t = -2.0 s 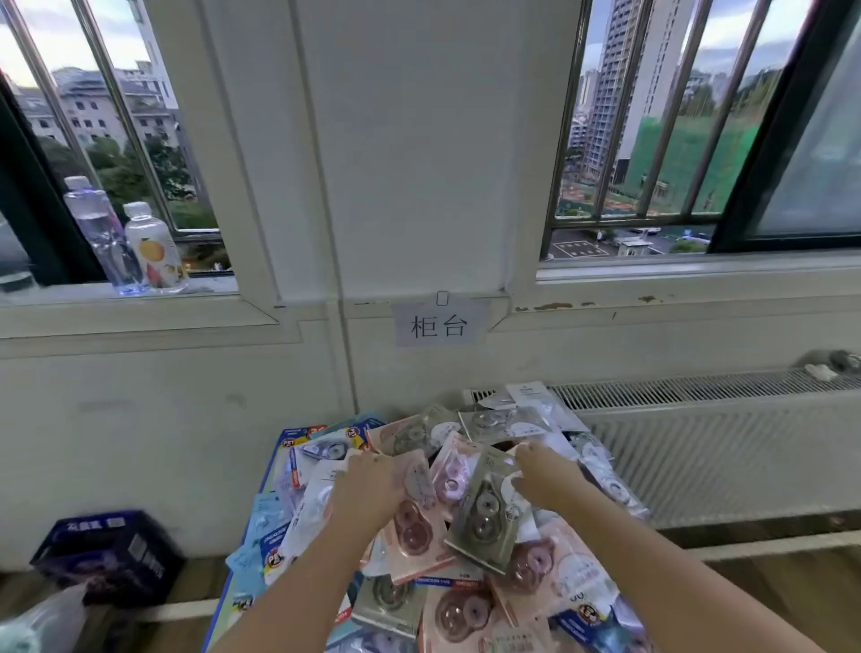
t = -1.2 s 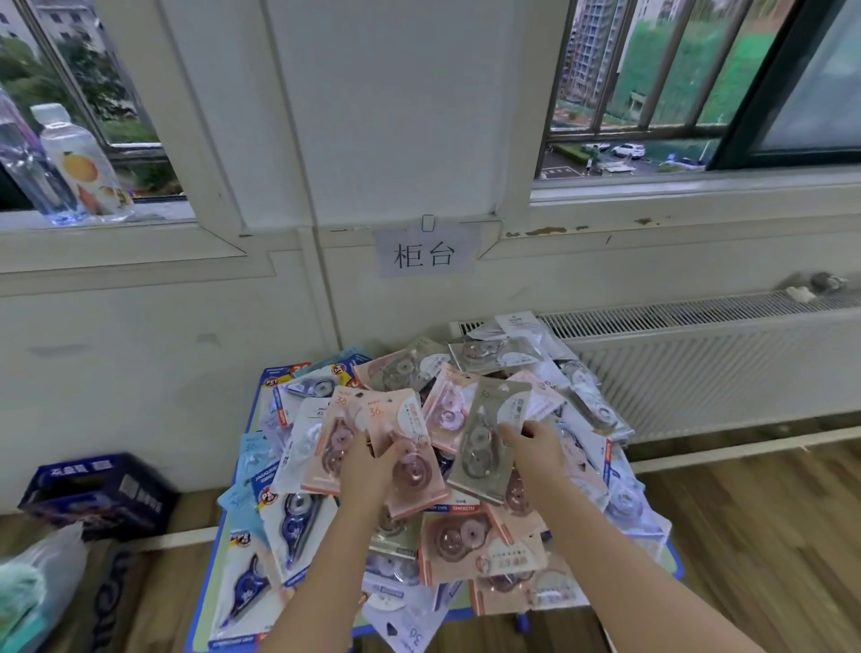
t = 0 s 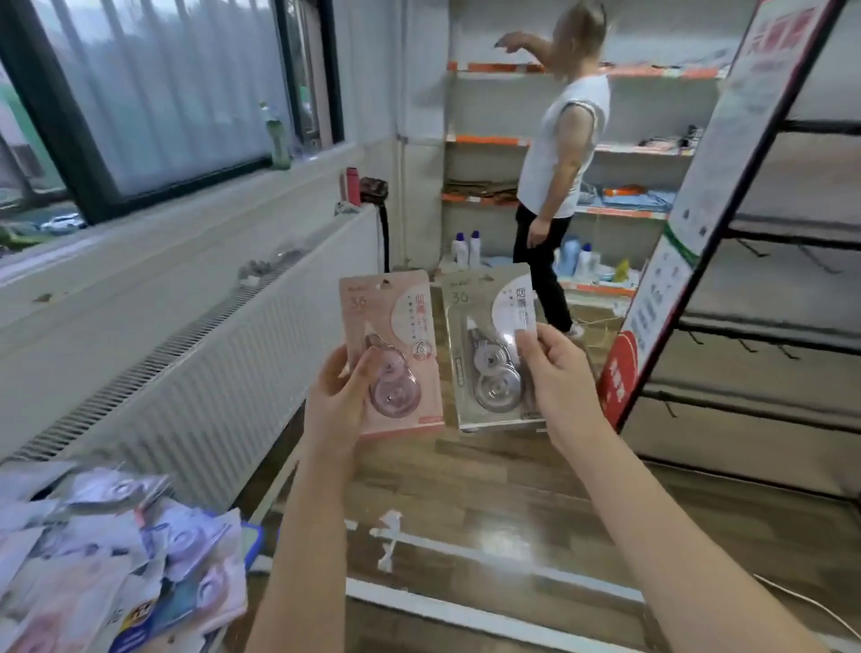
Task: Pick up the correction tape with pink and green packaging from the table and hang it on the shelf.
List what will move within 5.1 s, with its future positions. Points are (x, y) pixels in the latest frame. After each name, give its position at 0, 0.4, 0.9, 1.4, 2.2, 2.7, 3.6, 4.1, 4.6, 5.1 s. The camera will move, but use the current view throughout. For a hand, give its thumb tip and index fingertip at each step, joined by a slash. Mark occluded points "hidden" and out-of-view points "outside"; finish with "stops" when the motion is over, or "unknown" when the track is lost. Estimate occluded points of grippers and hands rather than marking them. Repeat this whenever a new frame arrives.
green correction tape pack: (492, 347) outside outside outside outside outside outside outside outside outside
pink correction tape pack: (391, 353) (755, 290) outside outside outside outside outside outside outside outside
left hand: (382, 352)/(380, 342) (738, 279)/(735, 279) outside outside outside outside outside outside outside outside
right hand: (517, 330)/(502, 341) outside outside outside outside outside outside outside outside outside

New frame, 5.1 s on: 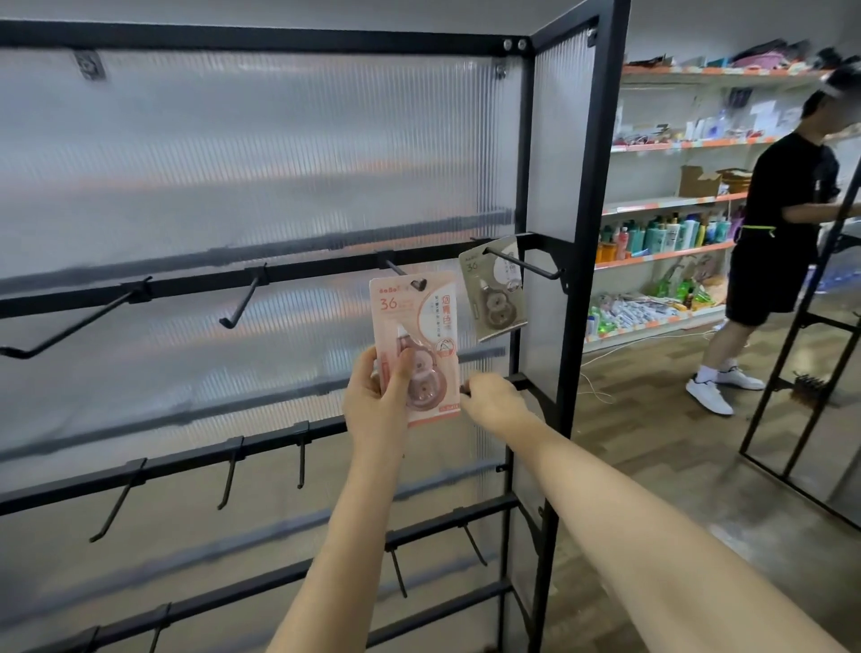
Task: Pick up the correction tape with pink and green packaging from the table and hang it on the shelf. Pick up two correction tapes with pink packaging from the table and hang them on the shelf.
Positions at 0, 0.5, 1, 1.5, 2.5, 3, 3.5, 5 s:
pink correction tape pack: (416, 347) (393, 308) (393, 317) stops
left hand: (409, 347)/(405, 345) (392, 320)/(384, 335) (204, 528)/(185, 499) unknown
right hand: (463, 391)/(471, 395) (454, 407)/(451, 399) (275, 507)/(272, 496) unknown

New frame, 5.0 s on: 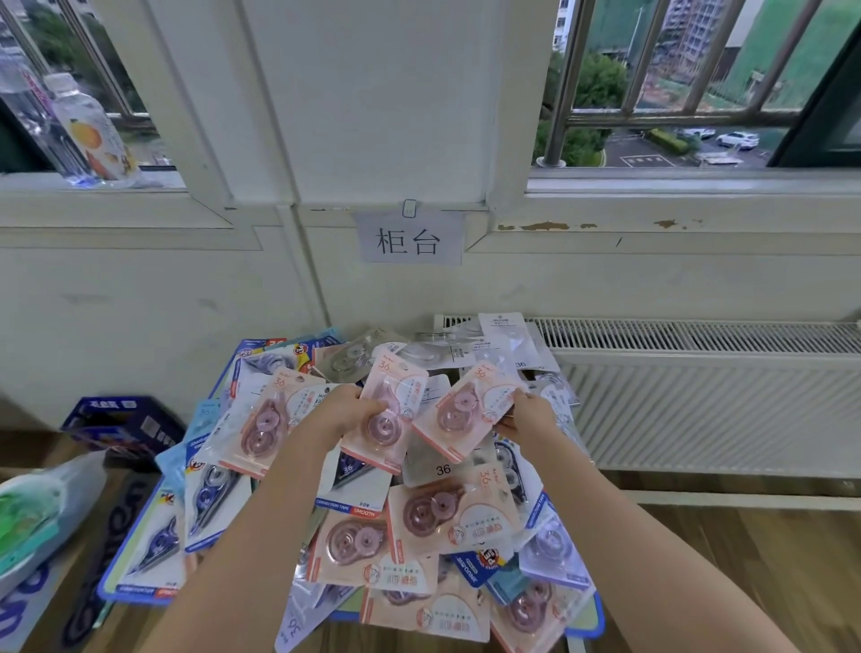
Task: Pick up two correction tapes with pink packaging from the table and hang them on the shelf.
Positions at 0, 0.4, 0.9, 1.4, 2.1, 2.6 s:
pink correction tape pack: (385, 411) (404, 394) (411, 336) (813, 371) hidden hidden
pink correction tape pack: (467, 411) (471, 390) (490, 338) outside hidden hidden
left hand: (388, 401)/(379, 404) (407, 384)/(408, 383) (406, 332)/(408, 329) (785, 393)/(788, 378) unknown
right hand: (515, 395)/(502, 401) (500, 372)/(469, 388) (478, 364)/(478, 349) outside unknown

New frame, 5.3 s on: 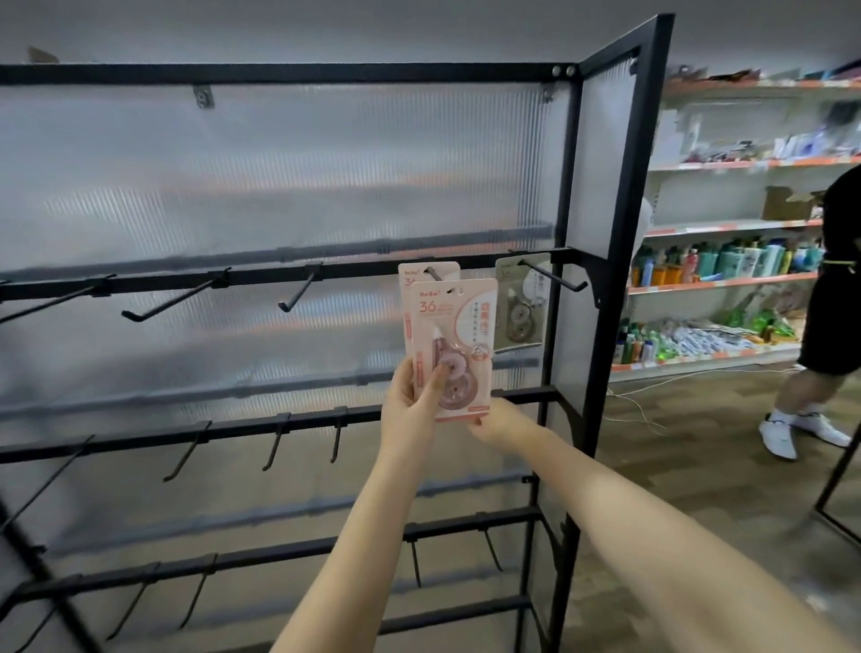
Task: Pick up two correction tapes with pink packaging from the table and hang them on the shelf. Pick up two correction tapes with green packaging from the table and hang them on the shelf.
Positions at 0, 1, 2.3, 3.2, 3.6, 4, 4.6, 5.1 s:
left hand: (449, 360)/(442, 350) (438, 352)/(438, 350) outside unknown
right hand: (467, 419)/(466, 421) (456, 436)/(455, 437) outside unknown

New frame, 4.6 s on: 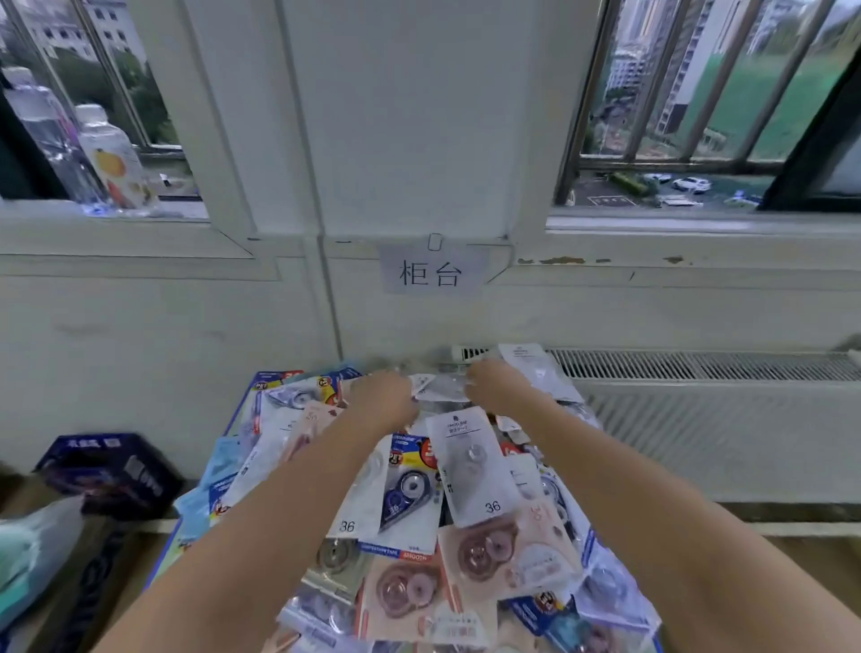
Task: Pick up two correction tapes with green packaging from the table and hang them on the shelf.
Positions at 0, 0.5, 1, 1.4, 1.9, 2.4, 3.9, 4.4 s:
green correction tape pack: hidden (390, 394) (386, 396) (385, 391) (391, 365) (397, 348) (715, 455) hidden
green correction tape pack: (444, 386) (451, 373) (446, 375) (450, 371) (457, 346) (426, 326) outside hidden
left hand: (411, 399)/(401, 396) (414, 358)/(398, 361) (414, 366)/(397, 356) (404, 360)/(393, 348) (406, 337)/(395, 330) (388, 316)/(380, 318) (763, 401)/(763, 397) unknown
right hand: (474, 384)/(475, 381) (447, 359)/(460, 365) (451, 365)/(462, 372) (448, 361)/(463, 365) (446, 328)/(459, 340) (421, 303)/(433, 303) outside unknown

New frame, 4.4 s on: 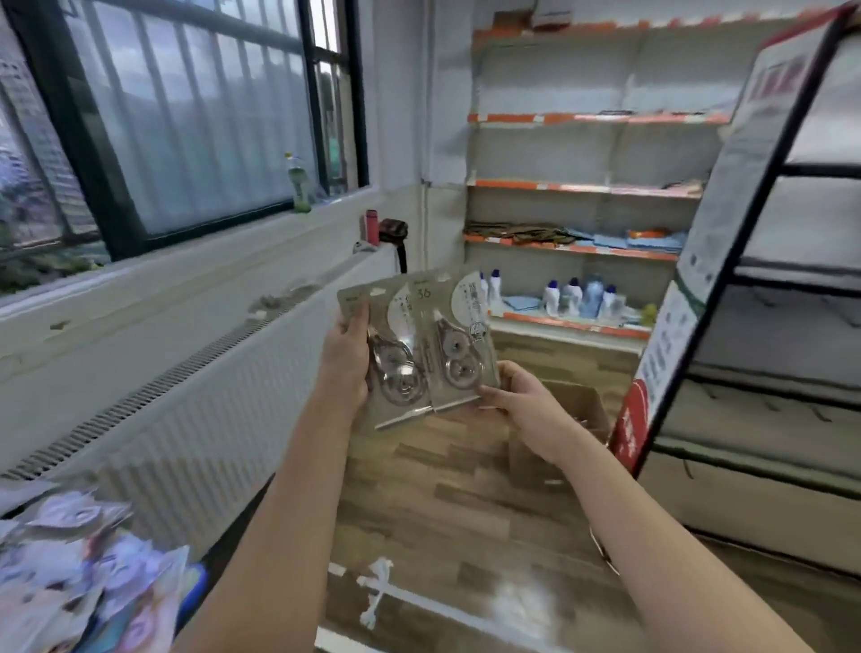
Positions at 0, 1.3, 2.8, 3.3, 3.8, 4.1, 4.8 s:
green correction tape pack: (386, 353) outside outside outside outside outside outside
green correction tape pack: (453, 337) outside outside outside outside outside hidden
left hand: (368, 295)/(384, 305) outside outside outside outside outside outside
right hand: (474, 391)/(472, 376) outside outside outside outside outside outside

